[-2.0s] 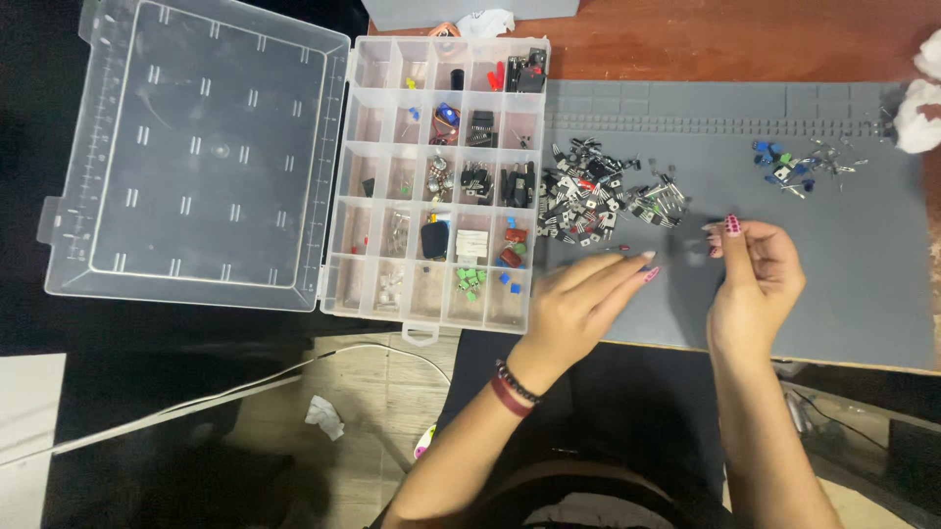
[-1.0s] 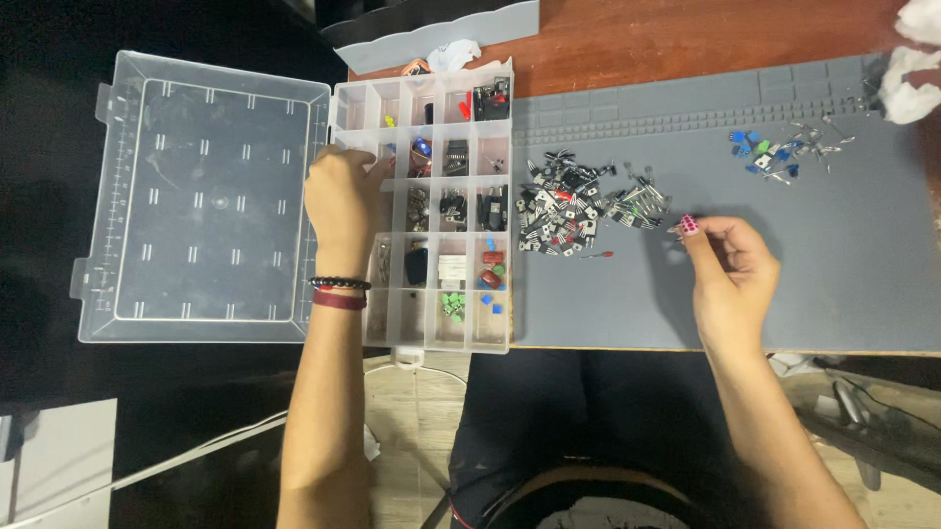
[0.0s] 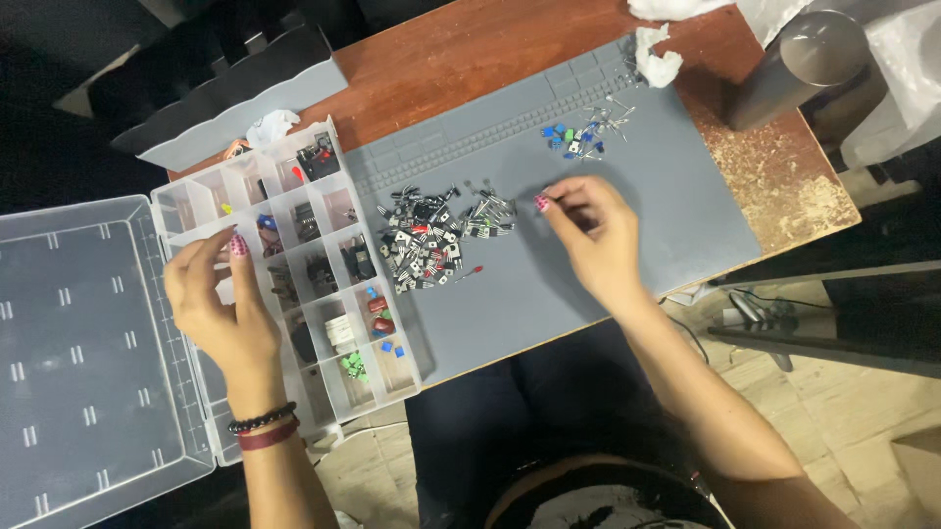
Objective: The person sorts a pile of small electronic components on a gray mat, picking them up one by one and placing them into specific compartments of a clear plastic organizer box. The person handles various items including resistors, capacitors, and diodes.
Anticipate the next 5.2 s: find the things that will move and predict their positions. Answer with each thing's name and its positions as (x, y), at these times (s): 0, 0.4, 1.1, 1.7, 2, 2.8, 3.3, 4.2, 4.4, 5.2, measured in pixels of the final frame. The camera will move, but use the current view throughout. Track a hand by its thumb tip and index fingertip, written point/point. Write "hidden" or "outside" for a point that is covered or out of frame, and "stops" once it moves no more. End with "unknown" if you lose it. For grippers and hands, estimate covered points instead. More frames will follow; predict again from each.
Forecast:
small blue LED: hidden hidden (565, 146) (506, 240) (512, 246) (496, 257) (495, 263) (499, 262) (481, 261) (487, 265)
left hand: (233, 241)/(226, 229) (551, 307)/(543, 280) (509, 273)/(508, 258) (490, 271)/(496, 238) (496, 272)/(504, 254) (487, 266)/(483, 256) (478, 268)/(490, 278) (488, 271)/(497, 285) (472, 266)/(488, 287) (471, 266)/(480, 287)
right hand: (541, 202)/(550, 195) (570, 170)/(582, 153) (562, 146)/(573, 147) (512, 247)/(527, 224) (511, 250)/(525, 232) (510, 258)/(510, 265) (502, 260)/(496, 284) (511, 259)/(510, 279) (533, 240)/(520, 260) (514, 261)/(496, 265)

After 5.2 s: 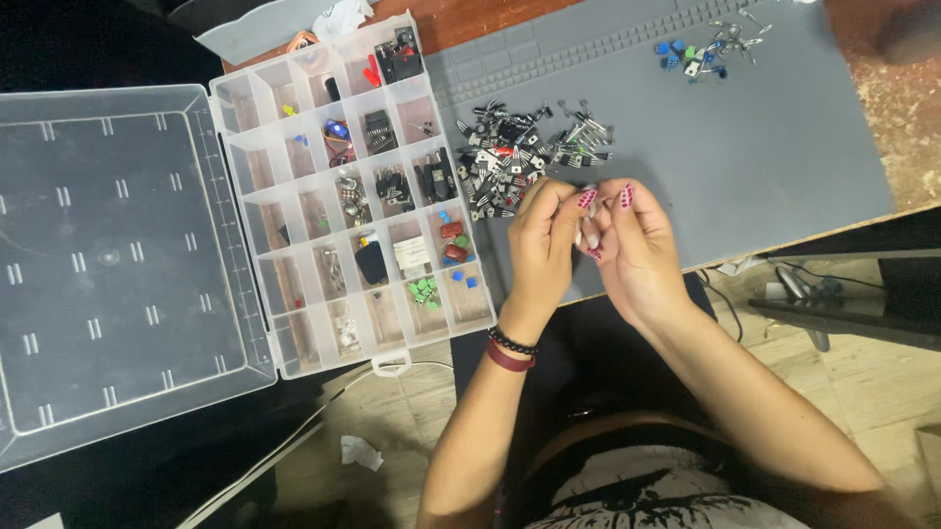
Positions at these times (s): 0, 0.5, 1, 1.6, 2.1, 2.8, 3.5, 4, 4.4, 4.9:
small blue LED: (593, 191) (591, 191) (609, 190) (618, 190) (624, 187) (623, 192) (604, 192) (597, 190) (598, 194) (626, 195)
left hand: (580, 189)/(584, 215) (576, 193)/(589, 212) (594, 199)/(599, 221) (609, 211)/(610, 189) (609, 207)/(619, 193) (613, 210)/(621, 199) (598, 205)/(612, 199) (598, 204)/(610, 205) (594, 200)/(608, 198) (621, 210)/(627, 206)
right hand: (622, 189)/(596, 194) (629, 160)/(596, 181) (615, 174)/(602, 195) (614, 173)/(607, 180) (634, 166)/(616, 185) (627, 170)/(617, 189) (598, 192)/(609, 183) (596, 190)/(602, 169) (587, 193)/(586, 171) (625, 179)/(612, 189)

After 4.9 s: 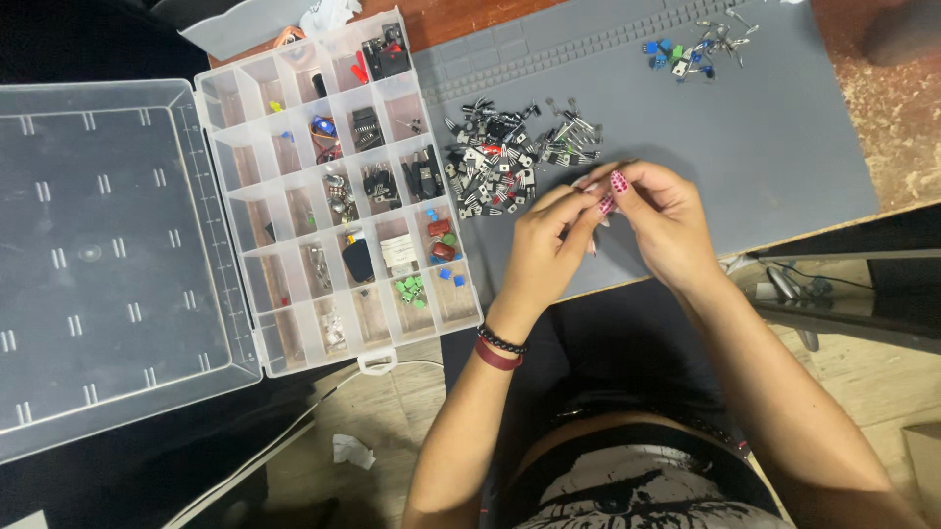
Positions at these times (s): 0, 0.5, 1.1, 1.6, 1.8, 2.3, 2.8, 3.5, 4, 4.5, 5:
small blue LED: (612, 194) (619, 205) (616, 209) (619, 202) (619, 202) (302, 208) (277, 142) hidden hidden hidden hidden
left hand: (606, 208)/(612, 205) (615, 220)/(622, 216) (611, 225)/(617, 221) (603, 227)/(619, 215) (599, 228)/(611, 205) (318, 216)/(310, 207) (280, 156)/(266, 196) (386, 147)/(382, 153) (622, 228)/(600, 262) (621, 224)/(594, 263) (608, 216)/(593, 255)
right hand: (611, 178)/(598, 187) (619, 195)/(613, 199) (614, 200)/(601, 191) (624, 189)/(622, 163) (633, 180)/(625, 150) (645, 172)/(633, 165) (600, 201)/(590, 201) (611, 190)/(607, 181) (626, 176)/(638, 159) (587, 168)/(604, 148) (599, 156)/(611, 154)

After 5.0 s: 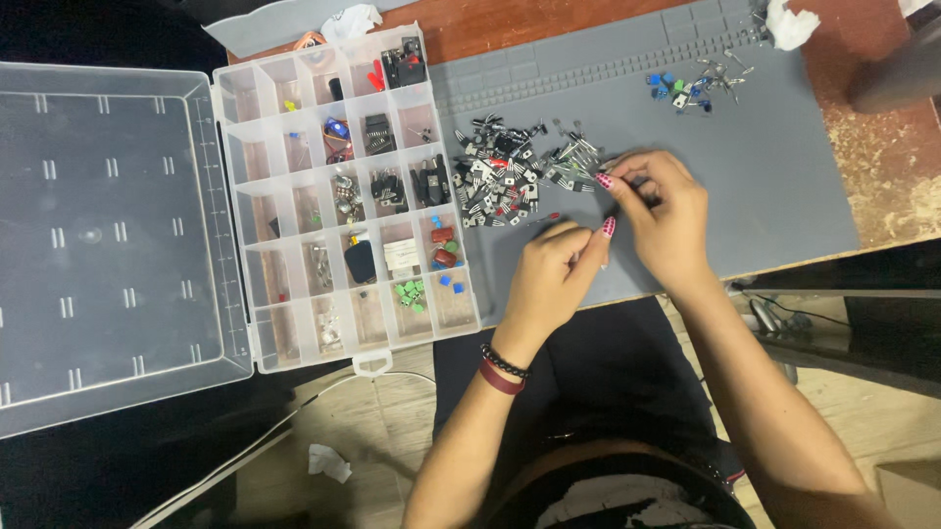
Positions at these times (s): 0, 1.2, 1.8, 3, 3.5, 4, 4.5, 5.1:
small green LED: (597, 175) (594, 208) (575, 213) (583, 215) (580, 222) (571, 218) (572, 220) (579, 220)
left hand: (610, 231)/(593, 269) (584, 216)/(591, 220) (572, 219)/(576, 236) (572, 222)/(578, 239) (569, 227)/(575, 242) (570, 232)/(570, 243) (573, 236)/(568, 248) (570, 231)/(572, 239)
right hand: (603, 176)/(614, 175) (603, 206)/(623, 193) (584, 220)/(577, 235) (595, 211)/(587, 243) (588, 218)/(578, 231) (579, 227)/(581, 215) (584, 227)/(579, 227) (593, 211)/(586, 254)

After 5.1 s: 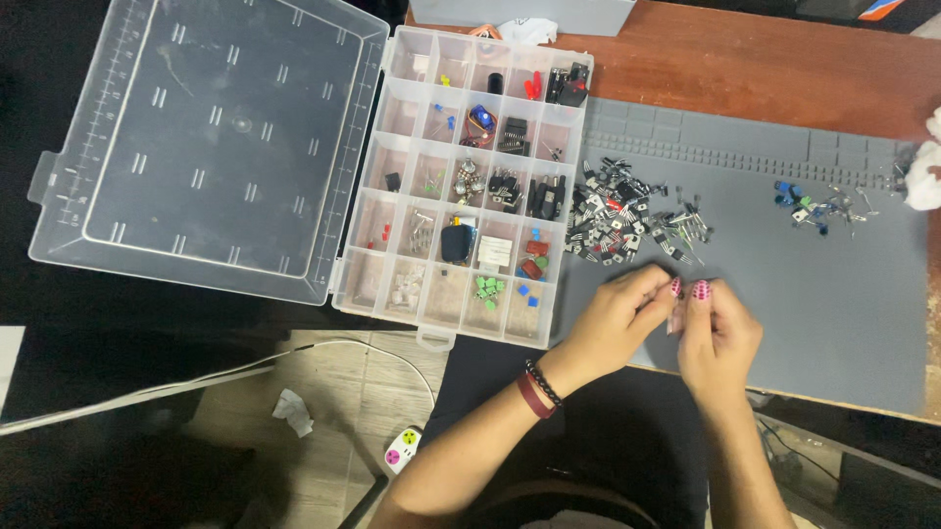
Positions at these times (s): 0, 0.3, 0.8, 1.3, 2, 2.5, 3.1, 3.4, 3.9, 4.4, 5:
small green LED: (687, 285) (676, 277) (685, 280) (691, 297) (470, 191) (434, 186) (434, 186) (434, 186) (434, 186) hidden hidden
black three-legged transistor: hidden hidden hidden hidden hidden hidden (645, 215) (700, 208) (708, 277) (707, 300) (707, 299)
left hand: (672, 292)/(669, 300) (669, 284)/(670, 290) (673, 291)/(671, 287) (680, 309)/(681, 297) (504, 199)/(498, 194) (763, 343)/(722, 351) (735, 341)/(701, 347) (726, 328)/(704, 335) (695, 281)/(705, 301) (707, 287)/(709, 311) (725, 296)/(743, 278)
right hand: (701, 282)/(674, 319) (682, 287)/(677, 286) (689, 281)/(672, 323) (719, 276)/(692, 323) (719, 281)/(697, 326) (708, 240)/(723, 233) (655, 231)/(645, 214) (711, 213)/(702, 210) (726, 274)/(698, 293) (721, 285)/(700, 295) (686, 291)/(667, 283)

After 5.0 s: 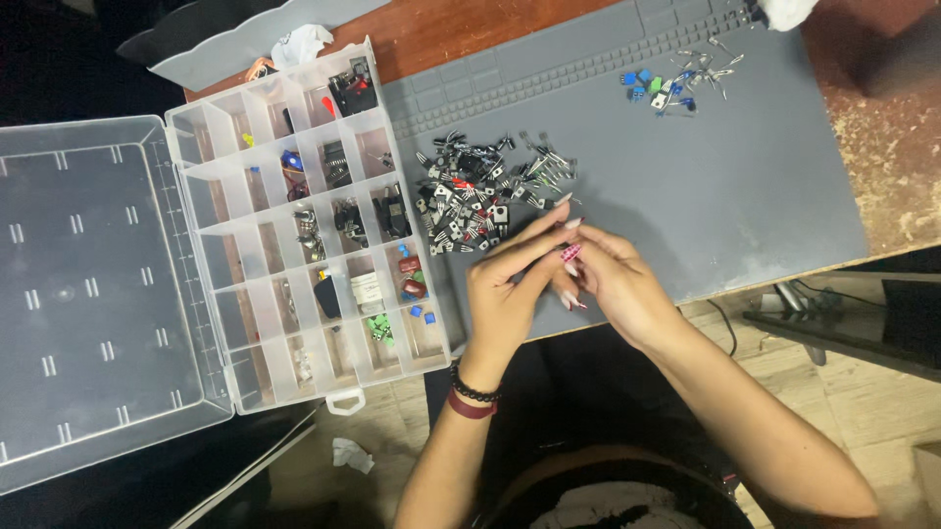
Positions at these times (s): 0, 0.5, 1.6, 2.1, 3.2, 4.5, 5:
black three-legged transistor: (570, 251) (572, 232) (591, 248) (579, 244) (568, 254) stops
left hand: (569, 252)/(576, 228) (562, 244)/(574, 230) (584, 265)/(589, 251) (567, 247)/(575, 273) (557, 257)/(565, 292) (561, 259)/(570, 296) (560, 262)/(576, 285)
right hand: (562, 243)/(541, 243) (578, 214)/(594, 241) (597, 227)/(575, 244) (589, 222)/(595, 257) (583, 236)/(542, 242) (568, 242)/(547, 252) (578, 244)/(555, 248)

